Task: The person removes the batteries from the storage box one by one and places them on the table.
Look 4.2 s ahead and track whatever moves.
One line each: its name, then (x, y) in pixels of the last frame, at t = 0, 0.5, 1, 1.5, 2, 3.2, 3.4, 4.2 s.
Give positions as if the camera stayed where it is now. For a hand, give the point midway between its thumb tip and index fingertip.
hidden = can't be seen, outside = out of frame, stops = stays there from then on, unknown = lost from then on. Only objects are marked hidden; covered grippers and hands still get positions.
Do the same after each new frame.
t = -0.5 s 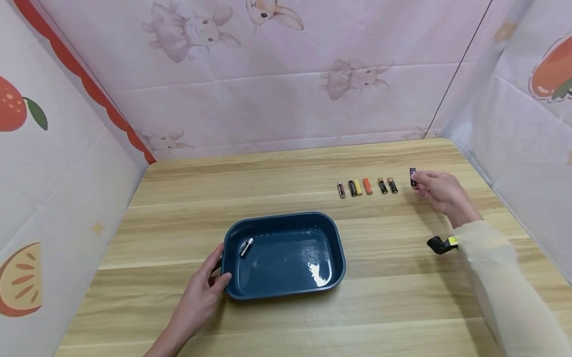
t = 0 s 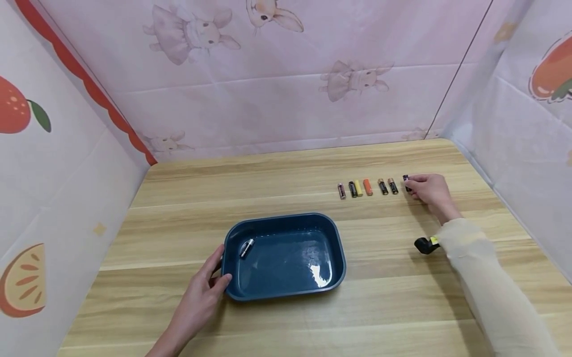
right hand: (400, 181) (397, 185) (397, 186) (400, 184) (404, 167) (280, 220) (264, 231) (241, 248)

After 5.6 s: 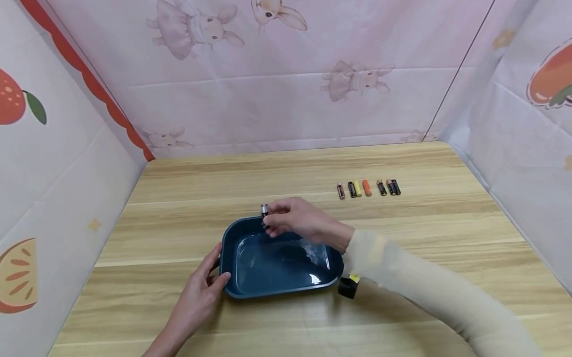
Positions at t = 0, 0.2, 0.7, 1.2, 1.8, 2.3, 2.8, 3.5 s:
black and silver battery: (265, 215) (281, 201) (333, 157) (383, 143) (416, 159) (411, 182) (405, 185) (405, 186)
right hand: (260, 219) (275, 203) (326, 160) (375, 144) (407, 161) (404, 182) (399, 187) (399, 187)

